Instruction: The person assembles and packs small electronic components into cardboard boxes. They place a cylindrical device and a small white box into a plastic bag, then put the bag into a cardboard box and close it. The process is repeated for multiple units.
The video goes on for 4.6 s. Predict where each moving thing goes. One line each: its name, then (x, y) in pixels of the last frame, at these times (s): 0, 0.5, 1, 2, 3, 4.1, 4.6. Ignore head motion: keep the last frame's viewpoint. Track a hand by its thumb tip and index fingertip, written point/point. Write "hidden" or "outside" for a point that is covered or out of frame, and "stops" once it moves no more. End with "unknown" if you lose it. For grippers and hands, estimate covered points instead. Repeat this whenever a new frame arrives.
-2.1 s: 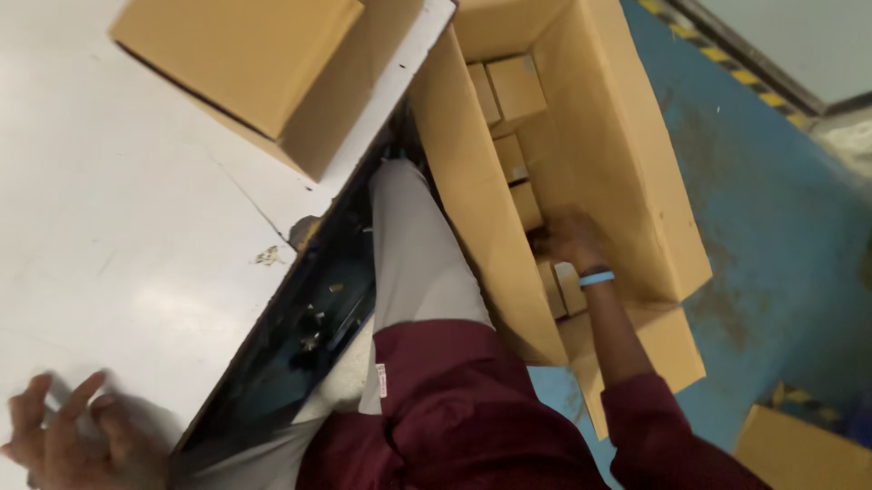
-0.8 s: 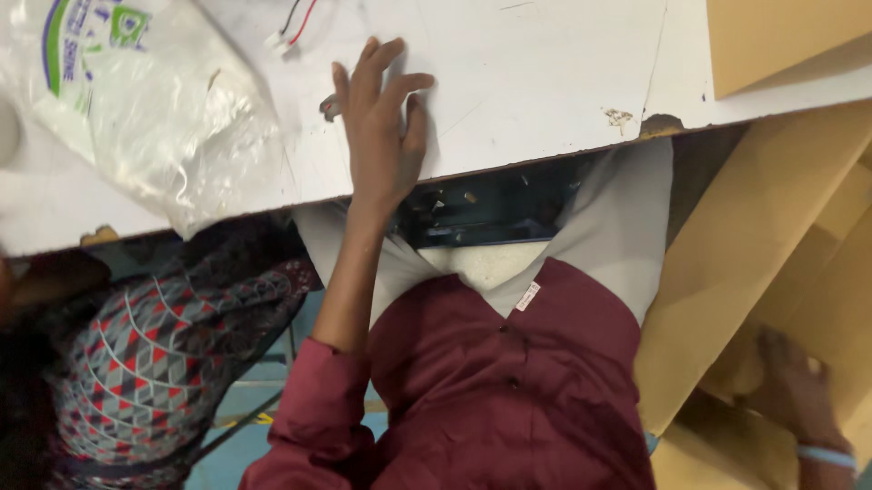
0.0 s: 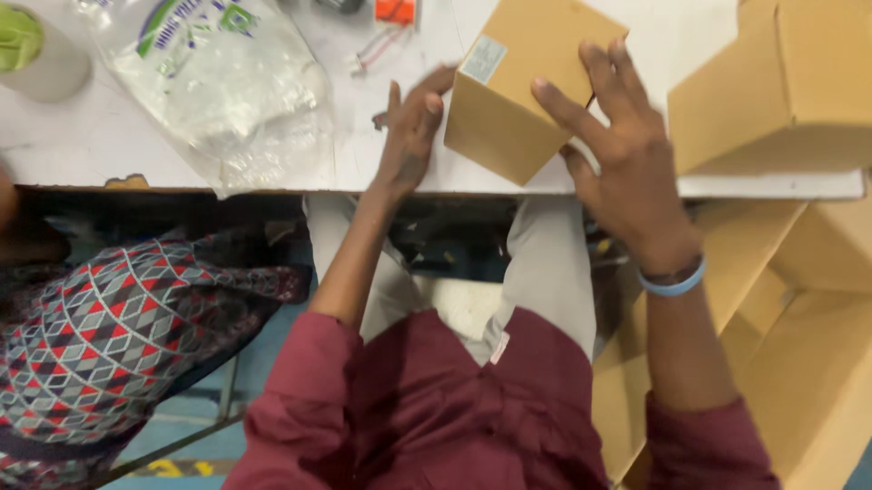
small brown cardboard box: (525, 88) (497, 120) (491, 121) (513, 86) (521, 99) (527, 100) (534, 87)
small silver sticker label: (482, 59) hidden hidden hidden (465, 38) (461, 53) (465, 50)
left hand: (433, 99)/(461, 78) (510, 53)/(484, 17) (551, 56)/(526, 3) (458, 71)/outside (512, 145)/outside (531, 164)/(429, 36) (521, 154)/(430, 44)
right hand: (561, 152)/(533, 85) (526, 179)/(581, 49) (484, 196)/(553, 49) (536, 116)/(594, 77) (549, 25)/(530, 11) (499, 54)/(488, 44) (498, 51)/(492, 31)

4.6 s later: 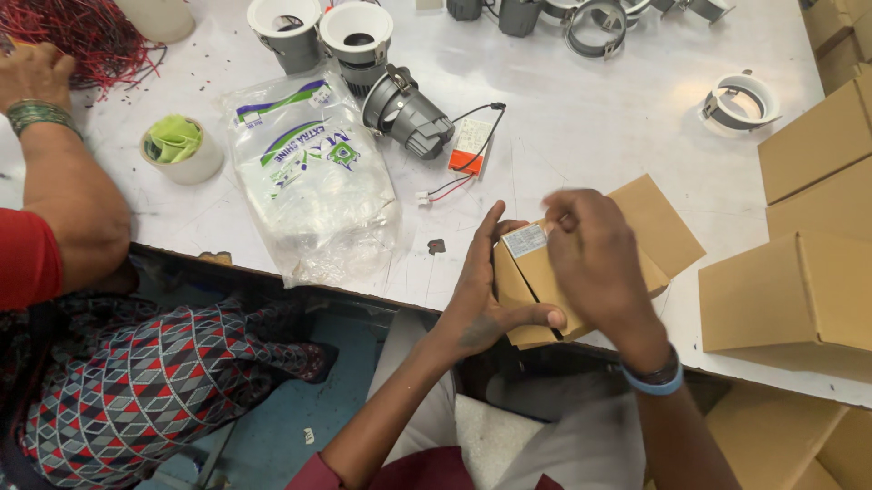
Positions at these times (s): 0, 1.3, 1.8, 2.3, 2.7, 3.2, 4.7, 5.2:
small brown cardboard box: (579, 265) (576, 258) (561, 256) (584, 262) (584, 262) (580, 271) (558, 272) (633, 264)
grey downlight with white rim: (407, 114) (407, 114) (407, 114) (407, 114) (407, 114) (407, 114) (413, 98) (289, 120)
white and orange LED driver: (470, 146) (470, 146) (470, 146) (470, 146) (470, 146) (470, 146) (489, 159) (360, 393)
small silver sticker label: (525, 240) hidden (554, 168) (542, 240) (542, 240) (542, 240) hidden hidden
left hand: (559, 323)/(495, 206) (564, 314)/(514, 213) (559, 304)/(513, 206) (488, 282)/(487, 254) (517, 236)/(513, 202) (535, 198)/(518, 205) (451, 148)/(342, 41) (335, 236)/(132, 40)
right hand: (551, 231)/(549, 215) (536, 228)/(540, 204) (567, 162)/(568, 144) (575, 156)/(575, 125) (542, 438)/(511, 390) (570, 350)/(575, 281) (562, 237)/(565, 208) unknown

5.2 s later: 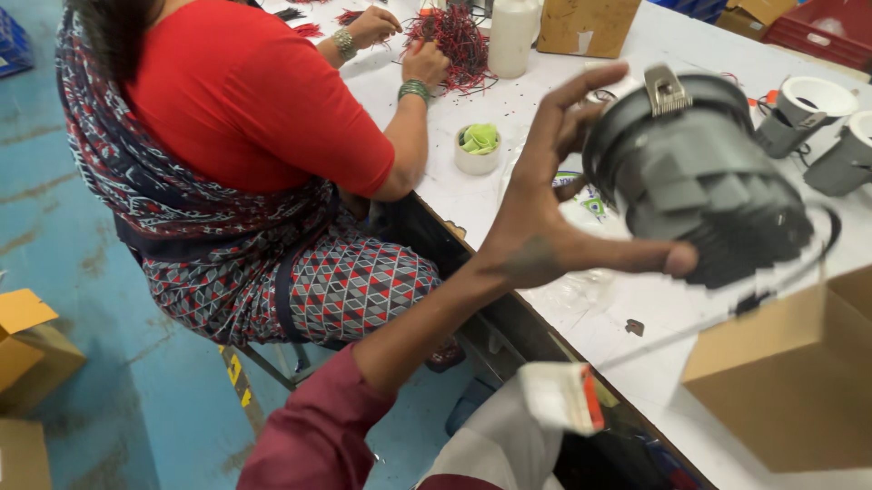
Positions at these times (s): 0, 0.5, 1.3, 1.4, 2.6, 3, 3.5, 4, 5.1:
grey downlight with white rim: (695, 177) (770, 431) (824, 399) outside (656, 303) (696, 314) (675, 321) (700, 306) (700, 306)
white and orange LED driver: (561, 396) (630, 445) outside outside (683, 435) (717, 422) (694, 372) (764, 386) (822, 424)
clear plastic bag: hidden hidden hidden hidden hidden hidden hidden (540, 275) (658, 452)
left hand: (666, 269)/(605, 88) (682, 394)/(723, 361) (665, 310)/(753, 369) (656, 281)/(794, 346) (537, 278)/(627, 286) (616, 303)/(653, 264) (640, 364)/(658, 269) (560, 293)/(562, 276) (584, 421)/(592, 416)

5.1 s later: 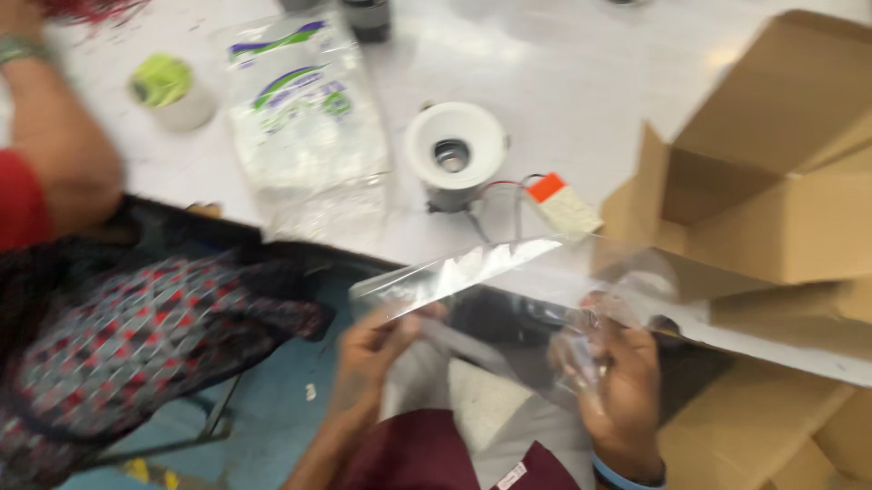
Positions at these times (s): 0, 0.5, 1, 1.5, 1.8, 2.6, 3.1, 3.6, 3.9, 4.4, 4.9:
clear plastic bag: (490, 299) (479, 345) (509, 347) (497, 368) (474, 366) (457, 266) (468, 128) (453, 136) (459, 143) (453, 140) (437, 158)
left hand: (420, 319)/(434, 303) (422, 357)/(417, 366) (494, 377)/(497, 364) (455, 363)/(433, 374) (426, 337)/(427, 338) (425, 171)/(427, 176) (433, 110)/(438, 121) (411, 160)/(413, 143) (422, 167)/(425, 156) (379, 190)/(387, 135) (422, 243)/(421, 164)
right hand: (606, 313)/(592, 310) (556, 358)/(577, 345) (506, 381)/(515, 365) (560, 370)/(564, 357) (518, 359)/(540, 330) (517, 177)/(520, 175) (505, 142)/(493, 155) (516, 171)/(508, 174) (517, 168)/(514, 190) (513, 171)/(520, 133) (492, 179)/(471, 165)

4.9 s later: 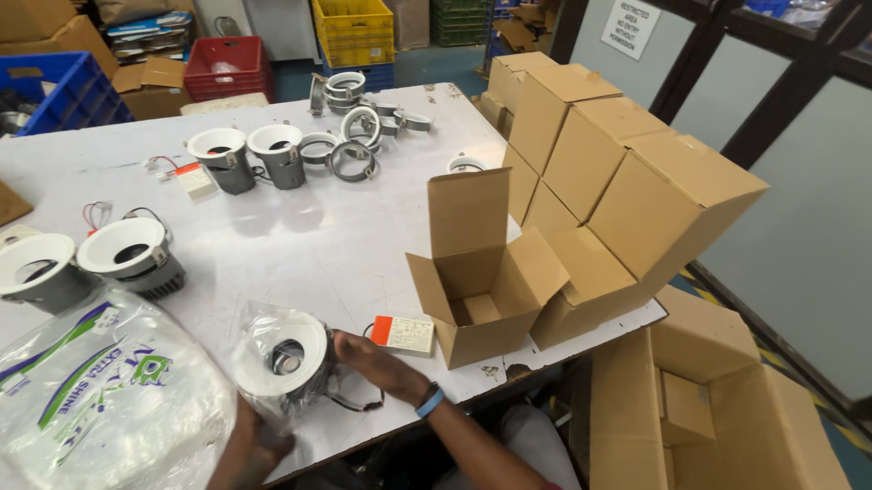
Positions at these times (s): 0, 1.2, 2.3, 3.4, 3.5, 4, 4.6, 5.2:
small brown cardboard box: (484, 293) (484, 293) (484, 293) (484, 293) (484, 293) (484, 293) (399, 328) (364, 338)
grey downlight with white rim: (283, 357) (296, 351) (309, 355) (315, 359) (332, 359) (605, 312) (468, 243) (364, 330)
white and orange LED driver: (402, 333) (402, 333) (402, 333) (402, 333) (402, 333) (528, 432) (481, 310) (438, 348)
clear plastic bag: (279, 351) (293, 332) (318, 327) (315, 335) (332, 340) (582, 287) (478, 220) (352, 321)
left hand: (306, 436)/(268, 364) (252, 356)/(246, 352) (247, 272)/(229, 288) (342, 359)/(296, 322) (354, 372)/(307, 324) (413, 272)/(366, 260) (351, 327)/(318, 299) (306, 346)/(273, 318)
right hand: (336, 341)/(313, 339) (298, 352)/(328, 319) (366, 238)/(355, 225) (337, 410)/(324, 291) (357, 444)/(347, 316) (582, 313)/(591, 281) (460, 268)/(508, 188) (371, 345)/(352, 302)

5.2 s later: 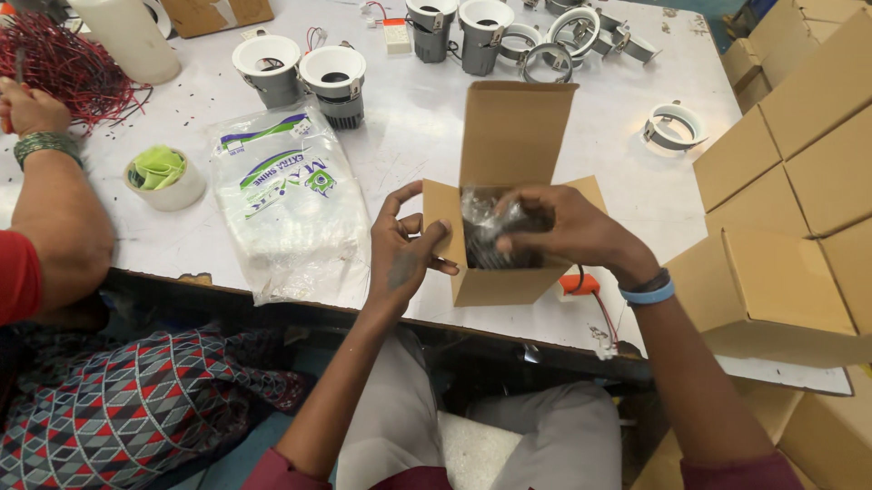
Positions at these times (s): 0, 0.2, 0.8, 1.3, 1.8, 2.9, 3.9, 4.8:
small brown cardboard box: (507, 238) (509, 239) (509, 239) (509, 239) (506, 219) (513, 236) (519, 236) (519, 241)
grey downlight with white rim: (500, 234) (509, 232) (523, 230) (520, 222) stops
white and orange LED driver: (578, 284) (578, 284) (618, 291) (537, 193) (482, 230) (520, 258) (504, 265) (504, 265)
clear plastic bag: (493, 220) (506, 212) (527, 214) (499, 212) (526, 208) stops
left hand: (444, 222)/(425, 186) (445, 226)/(399, 170) (539, 256)/(506, 198) (483, 192)/(500, 166) (430, 164)/(456, 141) (513, 230)/(513, 176) (508, 199)/(521, 184) (523, 224)/(493, 172)
right hand: (502, 250)/(497, 204) (527, 225)/(539, 180) (607, 298)/(622, 273) (558, 197)/(582, 156) (467, 247)/(483, 221) (553, 268)/(532, 253) (551, 225)/(547, 190) (602, 227)/(613, 200)

